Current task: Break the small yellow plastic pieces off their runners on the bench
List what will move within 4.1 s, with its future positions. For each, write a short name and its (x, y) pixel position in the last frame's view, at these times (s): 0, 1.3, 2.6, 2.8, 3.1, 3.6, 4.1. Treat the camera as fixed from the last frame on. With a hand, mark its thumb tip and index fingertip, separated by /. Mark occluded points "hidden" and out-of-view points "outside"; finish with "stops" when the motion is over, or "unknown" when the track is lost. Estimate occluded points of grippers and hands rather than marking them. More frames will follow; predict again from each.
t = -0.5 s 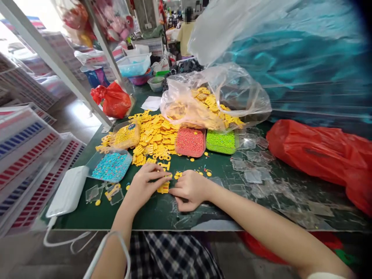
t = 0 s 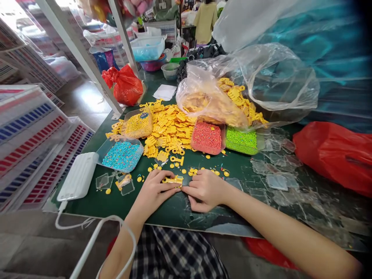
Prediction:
yellow plastic toy piece: (176, 181) hidden (170, 187) (170, 186) (171, 186) (171, 184) (175, 183)
clear square plastic cover: hidden hidden hidden hidden (224, 169) (175, 184) (176, 182)
left hand: (178, 187)/(182, 185) (178, 188)/(182, 182) (168, 188)/(174, 184) (168, 189)/(174, 185) (171, 188)/(176, 183) (176, 190)/(174, 175) (173, 188)/(178, 175)
right hand: (188, 196)/(190, 194) (181, 171)/(166, 177) (266, 173)/(268, 169) (269, 163)/(273, 165) (225, 169)/(232, 171) (173, 185)/(183, 184) (181, 189)/(182, 179)

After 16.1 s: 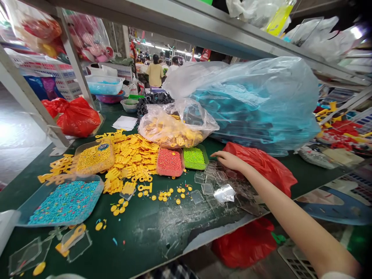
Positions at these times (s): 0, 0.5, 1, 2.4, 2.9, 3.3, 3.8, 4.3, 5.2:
yellow plastic toy piece: (128, 188) (128, 188) (128, 188) (136, 181) (163, 187) (163, 186) (163, 183) (168, 186) (168, 183)
clear square plastic cover: (127, 192) (127, 192) (127, 192) hidden hidden (163, 190) (164, 187) (168, 190) (169, 187)
right hand: (218, 158)/(210, 158) (231, 174)/(227, 171) (194, 169)/(193, 171) (167, 193)/(164, 195) (165, 196)/(162, 197) (164, 195)/(160, 197) (167, 191)/(163, 193) (169, 187)/(170, 182) (165, 185)/(166, 184)

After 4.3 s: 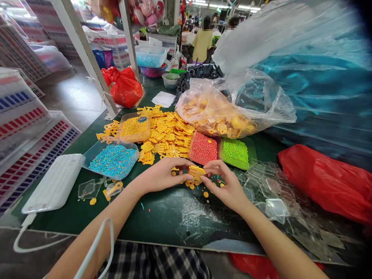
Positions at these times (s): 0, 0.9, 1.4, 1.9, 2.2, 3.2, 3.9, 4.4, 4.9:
yellow plastic toy piece: (196, 173) (197, 170) (199, 171) (204, 169) (204, 171) (207, 178) (206, 180) (206, 176) (203, 170)
clear square plastic cover: (195, 176) (196, 174) (197, 175) (196, 175) (201, 186) (200, 188) (197, 185) (197, 185) (195, 178)
left hand: (193, 177)/(197, 171) (192, 173)/(198, 166) (194, 174)/(192, 175) (194, 176)/(192, 178) (199, 182)/(198, 182) (200, 183)/(199, 184) (199, 178)/(200, 179) (197, 177)/(195, 182) (195, 172)/(196, 177)
right hand: (201, 177)/(204, 172) (197, 173)/(197, 172) (196, 176)/(203, 178) (210, 165)/(208, 173) (210, 165)/(208, 173) (210, 166)/(211, 178) (208, 168)/(209, 178) (212, 168)/(203, 174) (198, 179)/(199, 170)

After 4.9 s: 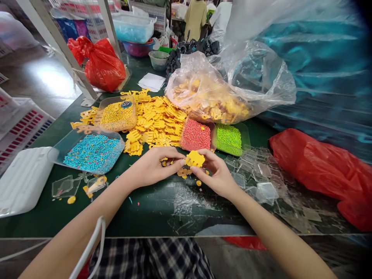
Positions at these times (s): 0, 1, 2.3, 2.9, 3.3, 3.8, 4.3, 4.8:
yellow plastic toy piece: (195, 159) (197, 164) (197, 160) (199, 160) (199, 162) (198, 163) (199, 163) (204, 158)
left hand: (186, 161)/(187, 167) (189, 165)/(187, 167) (191, 162)/(191, 159) (189, 159)/(189, 158) (190, 162)/(189, 162) (190, 163)/(188, 163) (191, 164)/(190, 164) (188, 157)/(186, 161)
right hand: (189, 168)/(191, 159) (190, 172)/(194, 178) (198, 168)/(200, 179) (192, 172)/(196, 176) (190, 170)/(192, 177) (189, 171)/(194, 178) (189, 170)/(197, 181) (197, 163)/(194, 174)

